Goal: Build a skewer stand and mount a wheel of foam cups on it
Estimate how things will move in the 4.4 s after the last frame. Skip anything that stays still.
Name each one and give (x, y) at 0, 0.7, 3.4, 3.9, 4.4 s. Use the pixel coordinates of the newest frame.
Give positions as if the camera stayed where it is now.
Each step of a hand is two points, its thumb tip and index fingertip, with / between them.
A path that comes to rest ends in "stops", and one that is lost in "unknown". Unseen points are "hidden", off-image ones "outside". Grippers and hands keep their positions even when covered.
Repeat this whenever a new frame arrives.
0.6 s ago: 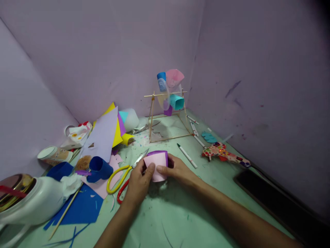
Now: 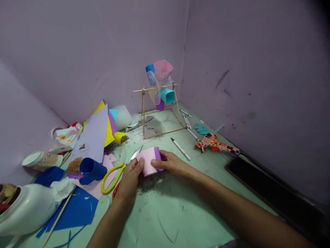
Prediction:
purple foam cup: (158, 157) (152, 151) (199, 147) (188, 98) (180, 107)
dark blue foam cup: (93, 169) (93, 169) (174, 135) (179, 91) hidden
left hand: (147, 157)/(149, 154) (152, 165)/(144, 150) unknown
right hand: (150, 163)/(147, 156) (154, 171)/(150, 145) (187, 133)/(182, 136) (178, 90)/(179, 89) (187, 84)/(187, 84)

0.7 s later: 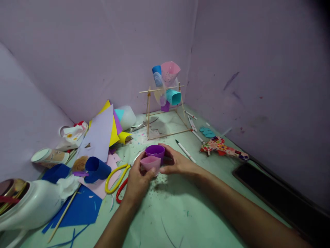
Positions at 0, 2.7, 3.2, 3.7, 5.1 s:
small pink foam cup: (151, 165) hidden hidden hidden (158, 174)
purple foam cup: (156, 152) (205, 151) (193, 99) (185, 109) (185, 109)
dark blue foam cup: (98, 169) (181, 138) (185, 93) hidden (178, 107)
right hand: (159, 174)/(154, 147) (194, 136)/(189, 139) (184, 91)/(185, 90) (193, 86)/(193, 86) (155, 188)/(148, 166)

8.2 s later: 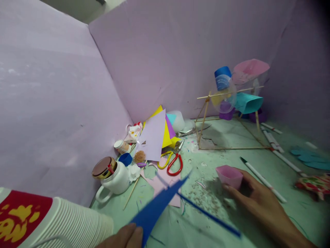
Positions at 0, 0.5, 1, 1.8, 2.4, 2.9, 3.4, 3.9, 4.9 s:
small pink foam cup: (229, 178) (234, 177) (239, 177) (263, 213) (255, 206) (252, 187) (244, 181) (223, 155) (228, 164)
dark blue foam cup: (125, 160) (123, 158) (136, 142) (225, 209) (139, 178) (125, 156) (129, 153) stops
blue foam sheet: hidden (177, 189) (177, 189) (177, 189) (177, 189) (177, 189) (177, 189) (169, 176) hidden

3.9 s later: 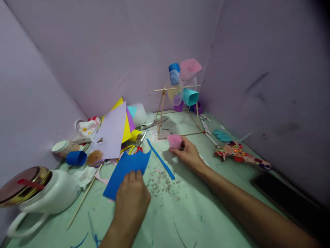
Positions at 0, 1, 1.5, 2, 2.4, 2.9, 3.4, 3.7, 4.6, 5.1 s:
small pink foam cup: (175, 142) (179, 149) stops
blue foam sheet: (127, 172) hidden hidden (213, 218) (204, 204) (201, 211) (208, 223) (208, 223) (208, 207) (207, 206)
narrow blue foam strip: (161, 160) (162, 160) (147, 183) (150, 204) (153, 228) outside hidden hidden hidden hidden
right hand: (171, 149)/(173, 140) (169, 176)/(167, 168) (160, 197)/(151, 198) (236, 168)/(226, 165) outside/(206, 231) outside/(210, 244) outside/(207, 241) outside (235, 236)/(227, 215) (229, 236)/(222, 210)

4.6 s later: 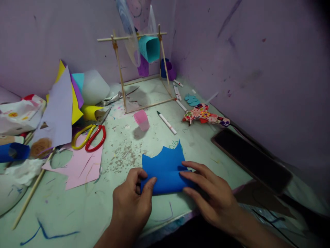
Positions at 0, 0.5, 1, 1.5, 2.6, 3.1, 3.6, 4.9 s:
blue foam sheet: (165, 172) (164, 172) (164, 167) (165, 162) hidden (156, 163) (163, 163) (164, 163)
left hand: (151, 176)/(146, 178) (152, 188)/(151, 166) (152, 179)/(153, 169) (153, 158)/(153, 159) (130, 159)/(137, 155) (134, 163)/(143, 158) (138, 158)/(147, 154) (146, 158)/(143, 152)
right hand: (187, 189)/(181, 175) (182, 190)/(177, 171) (180, 179)/(175, 167) (180, 167)/(176, 160) unknown

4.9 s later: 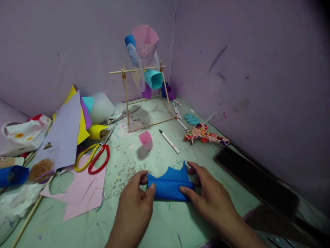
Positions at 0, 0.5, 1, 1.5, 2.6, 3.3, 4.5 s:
blue foam sheet: (170, 186) (171, 190) (167, 178) (171, 187) (164, 218) (159, 202) (160, 201)
left hand: (153, 182)/(148, 173) (160, 194)/(158, 187) (153, 186)/(147, 177) (159, 197)/(154, 192) (153, 191)/(144, 200) stops
right hand: (184, 185)/(187, 164) (184, 187)/(187, 164) (186, 185)/(191, 176) (185, 176)/(184, 183) (196, 221)/(190, 227) (171, 203)/(173, 203) (172, 227)/(167, 205)

